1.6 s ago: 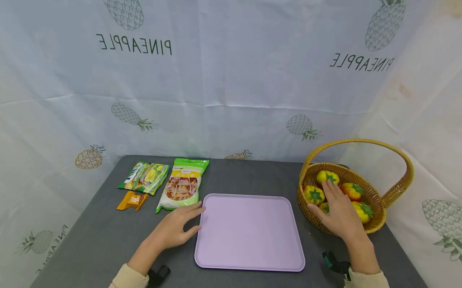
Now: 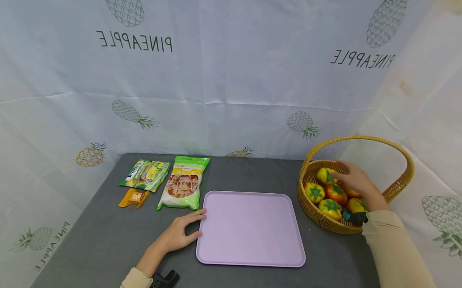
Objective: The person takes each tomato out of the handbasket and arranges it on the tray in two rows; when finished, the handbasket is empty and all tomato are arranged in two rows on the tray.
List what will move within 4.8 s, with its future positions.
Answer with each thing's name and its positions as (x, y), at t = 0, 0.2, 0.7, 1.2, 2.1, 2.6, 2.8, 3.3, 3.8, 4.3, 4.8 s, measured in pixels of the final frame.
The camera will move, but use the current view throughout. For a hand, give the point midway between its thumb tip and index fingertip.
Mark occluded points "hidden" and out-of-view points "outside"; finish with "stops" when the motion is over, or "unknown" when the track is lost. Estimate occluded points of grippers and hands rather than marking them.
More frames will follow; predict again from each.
yellow-red tomato: (326, 176) (326, 176) (326, 175) (327, 175) (327, 174) (329, 171) (331, 168) (336, 170) (335, 173) (318, 184) (287, 192)
right hand: (336, 167) (335, 169) (331, 175) (331, 175) (331, 175) (333, 171) (334, 169) (341, 166) (339, 171) (322, 183) (289, 192)

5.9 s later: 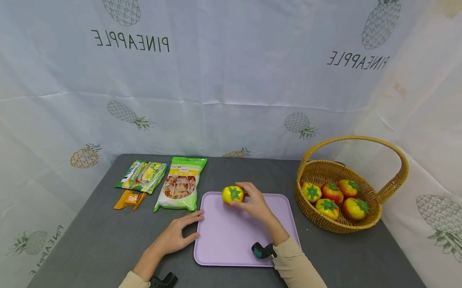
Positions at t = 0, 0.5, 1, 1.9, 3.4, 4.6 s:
yellow-red tomato: (233, 195) (225, 197) stops
right hand: (232, 195) (223, 196) (222, 196) (230, 193) (338, 175) (353, 177)

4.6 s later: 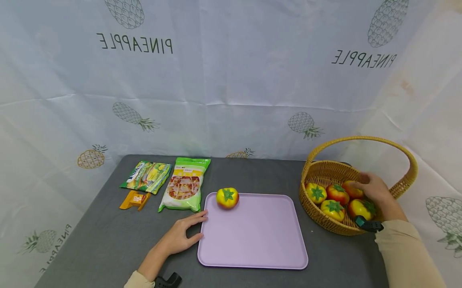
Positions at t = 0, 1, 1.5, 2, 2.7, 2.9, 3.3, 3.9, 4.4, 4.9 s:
yellow-red tomato: (354, 189) (353, 188) (352, 184) (349, 176) (331, 182) (319, 188) (293, 196) (265, 199) (254, 199) (252, 198)
right hand: (359, 178) (356, 186) (353, 182) (349, 172) (333, 179) (320, 186) (293, 195) (263, 200) (251, 199) (249, 197)

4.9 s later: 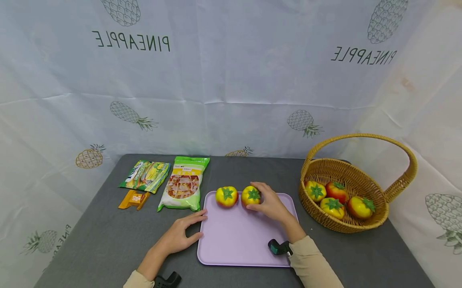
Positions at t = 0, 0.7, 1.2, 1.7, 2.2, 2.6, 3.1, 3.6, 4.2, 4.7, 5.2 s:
right hand: (248, 196) (249, 195) (254, 195) (275, 192) (310, 182) (324, 175) (321, 179) (316, 187) (314, 191) (314, 192) (315, 188)

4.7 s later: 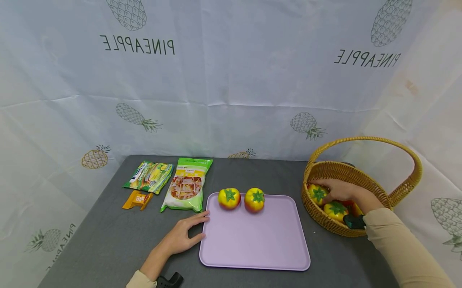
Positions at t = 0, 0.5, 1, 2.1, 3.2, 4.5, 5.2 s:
yellow-red tomato: (318, 194) (320, 190) (323, 186) (309, 192) (279, 198) stops
right hand: (317, 195) (318, 190) (322, 184) (312, 190) (280, 197) stops

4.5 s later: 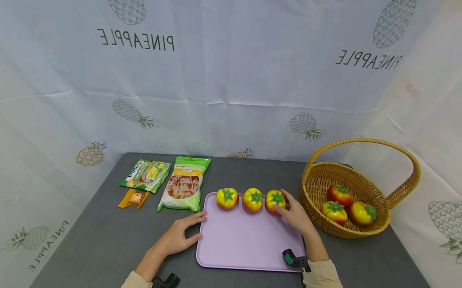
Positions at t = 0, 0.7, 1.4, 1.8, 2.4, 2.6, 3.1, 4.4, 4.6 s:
right hand: (278, 199) (279, 199) (282, 197) (288, 194) (319, 191) (331, 186) (347, 179) (343, 192) (343, 193)

